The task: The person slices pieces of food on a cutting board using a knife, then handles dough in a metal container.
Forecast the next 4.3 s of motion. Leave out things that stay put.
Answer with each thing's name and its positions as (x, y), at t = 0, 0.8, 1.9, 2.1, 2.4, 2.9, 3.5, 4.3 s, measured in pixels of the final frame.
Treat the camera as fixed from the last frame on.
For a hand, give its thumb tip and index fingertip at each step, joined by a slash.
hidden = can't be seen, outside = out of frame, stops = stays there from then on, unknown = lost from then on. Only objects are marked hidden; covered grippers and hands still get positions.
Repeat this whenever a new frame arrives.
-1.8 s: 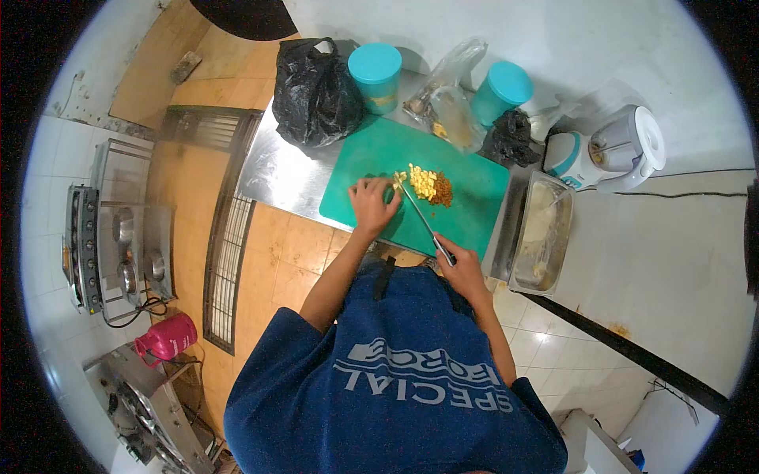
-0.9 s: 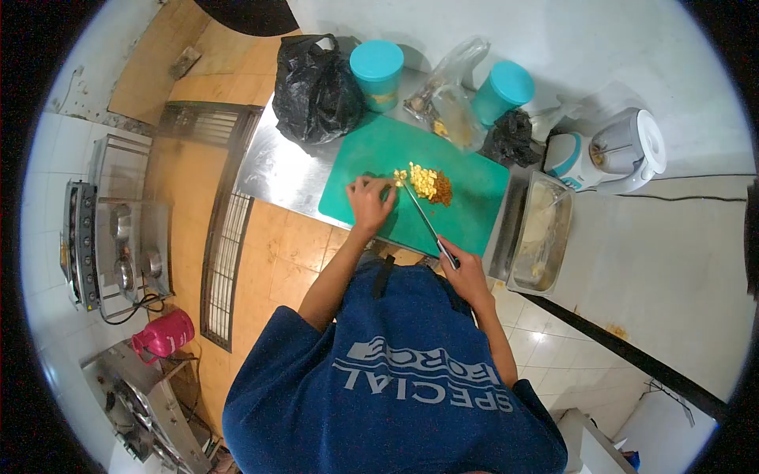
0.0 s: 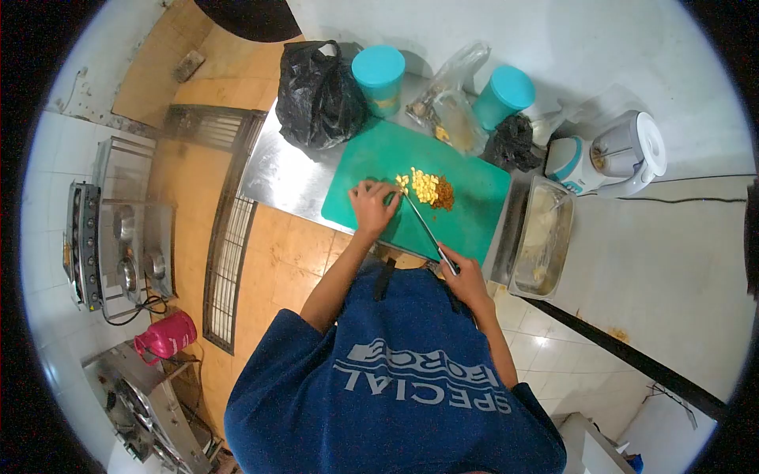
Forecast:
kitchen knife with dark handle: (431, 233) (441, 237) (449, 224) (455, 225) (455, 229) (471, 227) (492, 239) (568, 276)
left hand: (398, 193)/(397, 190) (405, 201)/(405, 182) (423, 203)/(413, 172) (422, 196)/(415, 168) (409, 181)/(407, 174) (409, 180)/(409, 174) (446, 204)/(446, 201) (531, 270)/(532, 264)
right hand: (441, 262)/(439, 242) (452, 273)/(451, 253) (452, 259)/(453, 241) (453, 260)/(459, 240) (450, 259)/(460, 237) (460, 250)/(470, 241) (490, 274)/(492, 273) (565, 305)/(564, 302)

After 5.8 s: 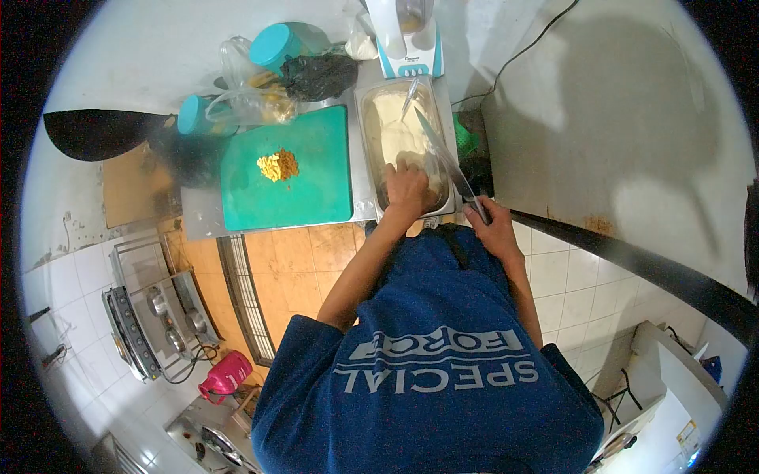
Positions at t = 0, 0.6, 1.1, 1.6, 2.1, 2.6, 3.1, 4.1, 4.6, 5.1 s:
left hand: (429, 193)/(418, 180) (420, 191)/(418, 180) (422, 189)/(416, 181) (411, 193)/(412, 185) (424, 191)/(420, 181) stops

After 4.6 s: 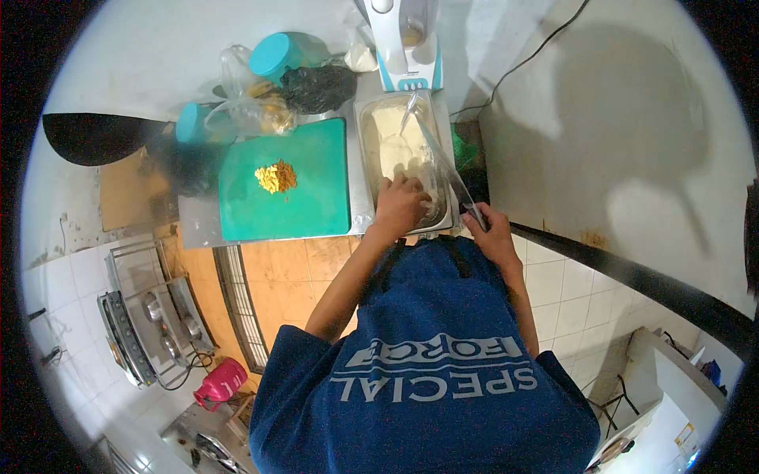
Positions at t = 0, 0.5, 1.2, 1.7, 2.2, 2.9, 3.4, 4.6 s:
kitchen knife with dark handle: (452, 174) (450, 174) (452, 173) (454, 174) (453, 172) (451, 170) (453, 168) (446, 195)
left hand: (423, 210)/(426, 202) (422, 208)/(425, 199) (419, 206)/(417, 198) (413, 209)/(416, 195) (410, 204)/(407, 199) (414, 202)/(417, 190) (416, 197)/(416, 184) (345, 185)/(387, 170)
right hand: (462, 217)/(469, 214) (462, 216)/(467, 212) (464, 214)/(468, 210) (464, 213)/(468, 211) (464, 213)/(469, 212) (461, 209)/(466, 205) (464, 206)/(468, 203) (454, 207)/(459, 199)

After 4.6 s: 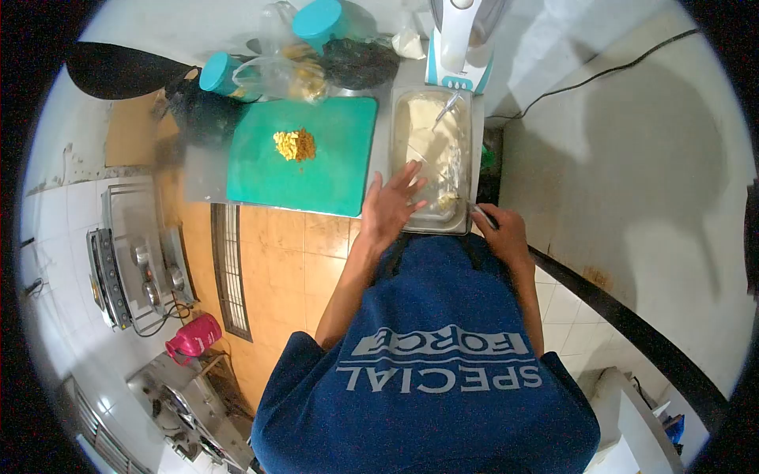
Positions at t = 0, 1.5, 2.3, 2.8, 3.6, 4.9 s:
left hand: (370, 170)/(414, 163) (370, 154)/(401, 148) (355, 163)/(407, 155) (358, 162)/(410, 152) (375, 157)/(403, 151) (377, 158)/(404, 148)
right hand: (473, 216)/(478, 209) (490, 236)/(493, 232) (485, 235)/(487, 230) (485, 236)/(488, 230) (481, 241)/(486, 233) (483, 246)/(487, 239)

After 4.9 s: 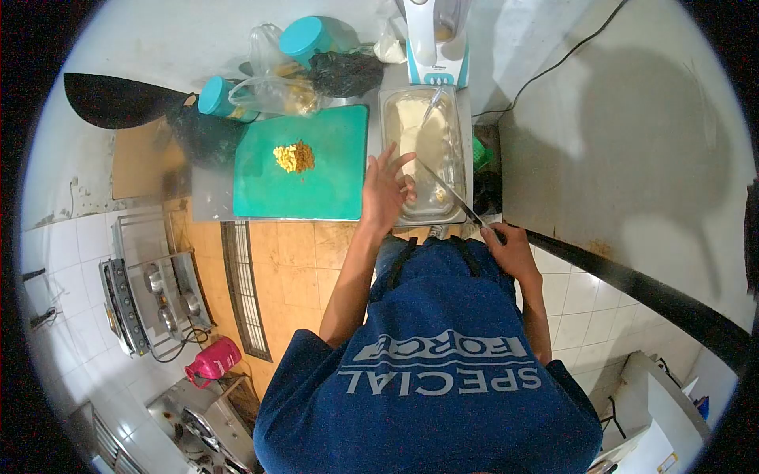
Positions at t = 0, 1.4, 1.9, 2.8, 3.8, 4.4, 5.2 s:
kitchen knife with dark handle: (461, 203) (472, 214) (473, 216) (462, 198) (472, 194) (457, 205) (467, 201)
left hand: (369, 155)/(395, 145) (373, 154)/(392, 146) (385, 160)/(399, 152) (411, 172)/(420, 158) (426, 187)/(389, 142) (416, 175)/(390, 167) (421, 181)/(410, 169)
right hand: (483, 230)/(487, 225) (490, 225)/(487, 246) (490, 225)/(486, 248) (485, 219)/(482, 232) (491, 220)/(490, 224) (486, 224)/(490, 232) (493, 213)/(500, 221)

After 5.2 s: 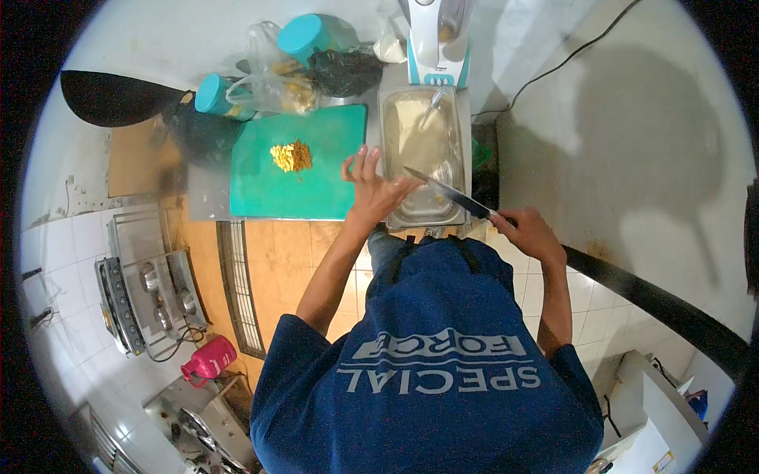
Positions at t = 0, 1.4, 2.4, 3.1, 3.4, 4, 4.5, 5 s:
kitchen knife with dark handle: (466, 203) (467, 181) (463, 197) (486, 199) (475, 212) (475, 206) stops
left hand: (420, 183)/(410, 172) (409, 172)/(376, 139) (408, 191)/(436, 172) (412, 177)/(407, 139) (403, 175)/(418, 155) (404, 181)/(416, 157) (407, 187)/(409, 160) (410, 191)/(413, 159)
right hand: (493, 215)/(499, 223) (485, 216)/(488, 209) (480, 223)/(490, 214) (495, 224)/(501, 218) (481, 226)/(486, 217) (482, 221)/(487, 216) stops

